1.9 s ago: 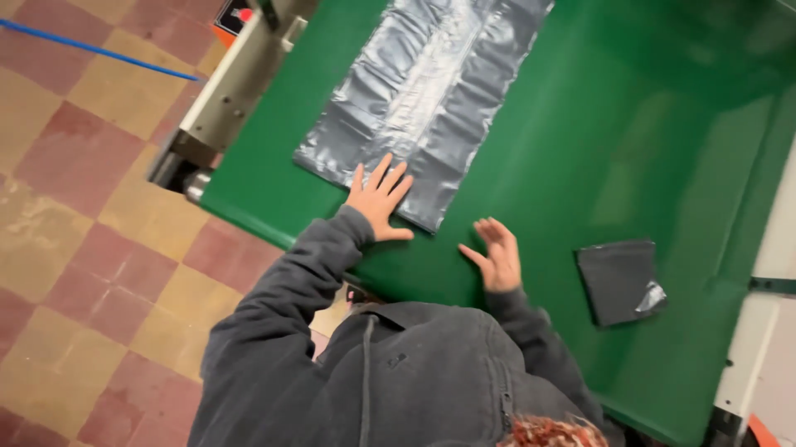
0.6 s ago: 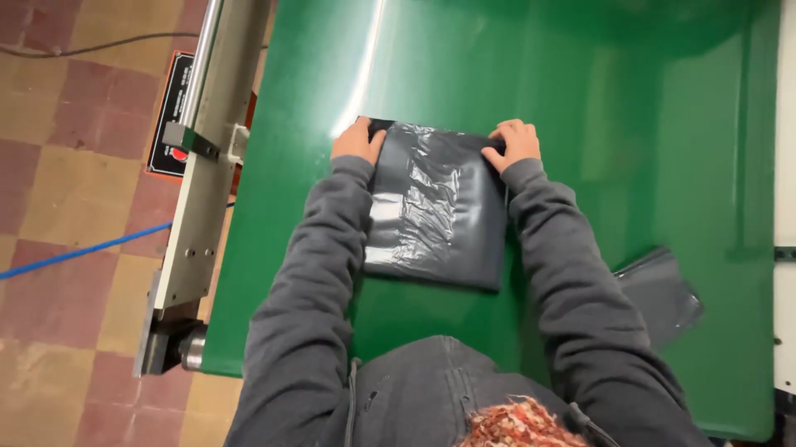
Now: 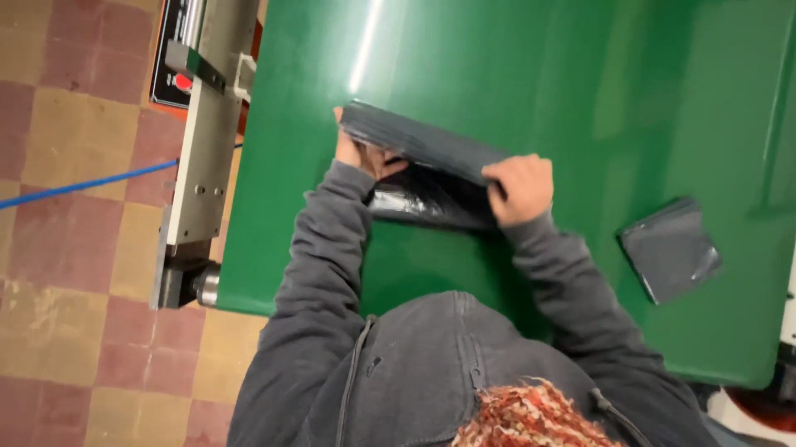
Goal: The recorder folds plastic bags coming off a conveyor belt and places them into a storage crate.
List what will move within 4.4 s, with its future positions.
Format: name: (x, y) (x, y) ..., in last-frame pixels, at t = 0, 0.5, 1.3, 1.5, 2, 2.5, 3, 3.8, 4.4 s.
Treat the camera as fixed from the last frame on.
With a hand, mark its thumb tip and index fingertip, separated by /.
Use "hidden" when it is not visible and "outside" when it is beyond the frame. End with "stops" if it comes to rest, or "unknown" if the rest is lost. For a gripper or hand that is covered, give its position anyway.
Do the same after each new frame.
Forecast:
dark gray plastic bag: (429, 168) (443, 233) (493, 234) (520, 237) (795, 281) (758, 276) outside outside outside
dark gray plastic bag: (669, 250) (669, 250) (669, 250) (669, 250) (709, 247) (668, 247) (692, 351) (706, 417) hidden
left hand: (335, 107)/(396, 117) (372, 244)/(380, 229) (467, 202)/(442, 193) (492, 214)/(482, 198) (731, 220)/(708, 203) (700, 225)/(695, 205) (788, 384)/outside (689, 374)/(694, 369) (681, 370)/(651, 372)
right hand: (491, 174)/(487, 165) (483, 251)/(477, 244) (496, 241)/(491, 230) (498, 240)/(497, 241) (772, 266)/outside (729, 257)/outside (763, 395)/(792, 373) outside outside

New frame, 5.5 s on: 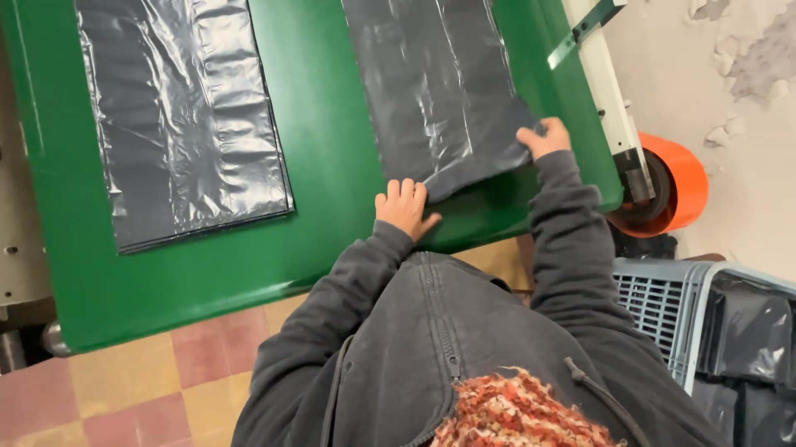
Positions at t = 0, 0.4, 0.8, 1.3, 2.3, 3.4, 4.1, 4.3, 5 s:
dark gray plastic bag: (435, 87) (440, 131) (431, 130) (423, 130) (445, 165) stops
dark gray plastic bag: (187, 112) (187, 112) (187, 112) (187, 112) (187, 112) (190, 124) (241, 138) (253, 116) (283, 124)
left hand: (436, 220)/(419, 188) (383, 237)/(382, 224) (365, 69)/(354, 62) (385, 97)/(367, 84) (430, 215)/(426, 212) (259, 238)/(217, 203) (162, 269)/(160, 257) (138, 169)/(135, 169) (161, 50)/(153, 47)
right hand: (519, 135)/(539, 124) (571, 207)/(561, 200) (495, 75)/(499, 73) (460, 82)/(466, 63) (440, 224)/(426, 210) (307, 201)/(301, 178) (325, 229)/(318, 224) (328, 152)/(328, 146) (273, 47)/(285, 26)

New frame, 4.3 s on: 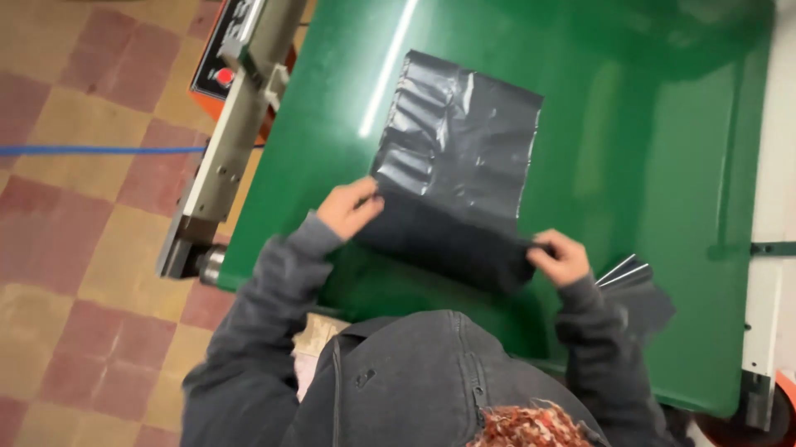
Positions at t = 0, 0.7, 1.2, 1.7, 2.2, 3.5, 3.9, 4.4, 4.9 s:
dark gray plastic bag: (638, 298) (638, 298) (638, 298) (638, 298) (638, 298) (606, 324) (629, 378) outside outside
dark gray plastic bag: (454, 174) (451, 166) (438, 151) (431, 180) (426, 216) (610, 320) (641, 382) outside outside
left hand: (379, 202)/(372, 198) (409, 84)/(400, 77) (380, 90)/(412, 113) (359, 196)/(366, 177) (398, 192)/(391, 215) (598, 299)/(584, 288) (613, 352)/(624, 343) outside outside
right hand: (530, 252)/(532, 245) (495, 120)/(512, 105) (494, 140)/(496, 132) (455, 227)/(453, 206) (429, 256)/(421, 249) (622, 324)/(650, 320) (644, 388)/(687, 358) outside outside

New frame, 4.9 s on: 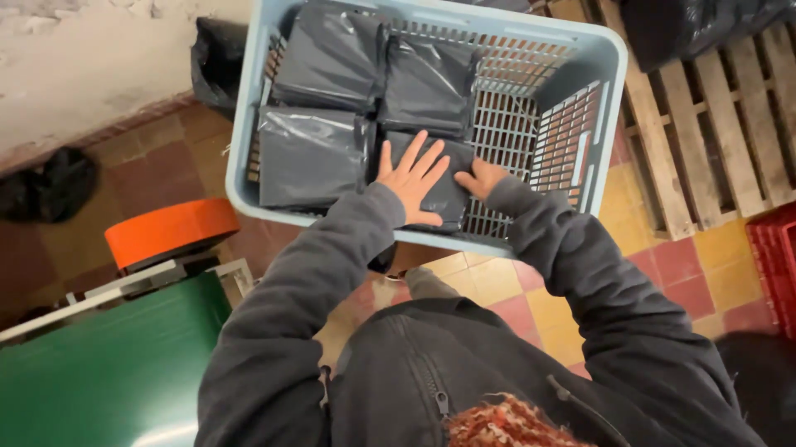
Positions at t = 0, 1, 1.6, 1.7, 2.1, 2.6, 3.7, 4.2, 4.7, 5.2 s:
dark gray plastic bag: (429, 183) (242, 165) hidden hidden hidden hidden hidden hidden hidden hidden
dark gray plastic bag: hidden outside outside outside outside outside outside outside (62, 267) (48, 283)
left hand: (438, 224)/(445, 157) (77, 401)/(58, 389) (61, 334)/outside (42, 324)/outside (34, 358)/(3, 363) outside outside (107, 362)/(100, 356) (46, 295)/(56, 298) outside
right hand: (458, 175)/(471, 168) (61, 274)/(65, 265) (6, 154)/(8, 118) outside outside outside outside (77, 344)/(30, 360) (105, 226)/(101, 224) (55, 383)/(32, 379)

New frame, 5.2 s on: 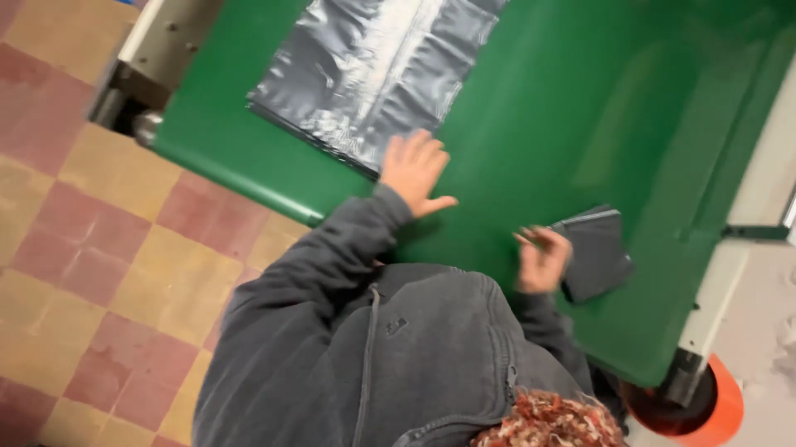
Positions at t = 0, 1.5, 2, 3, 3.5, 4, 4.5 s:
dark gray plastic bag: (593, 253) (593, 253) (593, 253) (593, 253) (593, 253) (612, 296) (585, 291)
dark gray plastic bag: (379, 68) (443, 102) (429, 83) (437, 136) (447, 148) (633, 299) (593, 292)
left hand: (454, 204)/(445, 161) (429, 12)/(419, 5) (407, 28)/(419, 59) (412, 121)/(404, 137) (447, 127)/(441, 111) (614, 267)/(606, 255) (597, 274)/(594, 258)
right hand: (531, 248)/(542, 235) (513, 79)/(525, 74) (485, 70)/(493, 61) (411, 179)/(411, 172) (456, 175)/(453, 181) (652, 312)/(678, 320) (623, 313)/(676, 304)

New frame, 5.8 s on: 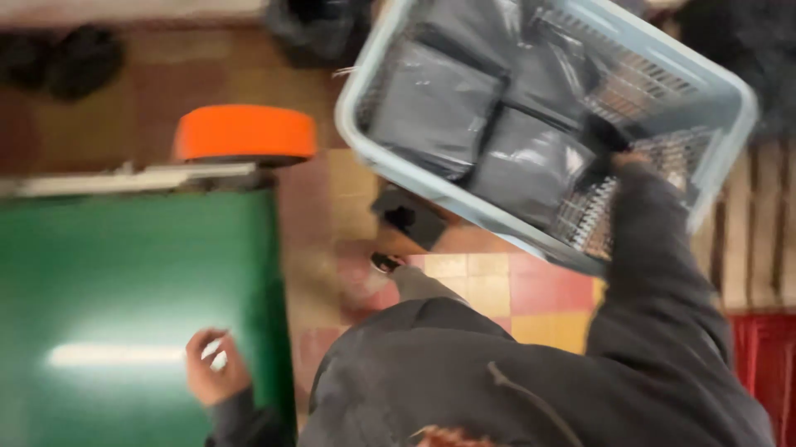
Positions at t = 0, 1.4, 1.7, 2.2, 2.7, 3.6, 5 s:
dark gray plastic bag: hidden (67, 270) (70, 317) (51, 353) (77, 315) (128, 330) (154, 398)
left hand: (223, 335)/(211, 330) (227, 344)/(194, 343) (237, 344)/(225, 342) (46, 378)/(38, 380) (22, 353)/(3, 370) (105, 393)/(133, 349) outside
right hand: (600, 127)/(612, 114) (237, 156)/(238, 114) (193, 189)/(188, 174) (95, 229)/(70, 228) (76, 226)/(42, 204) (189, 255)/(175, 264) (179, 423)/(167, 409)

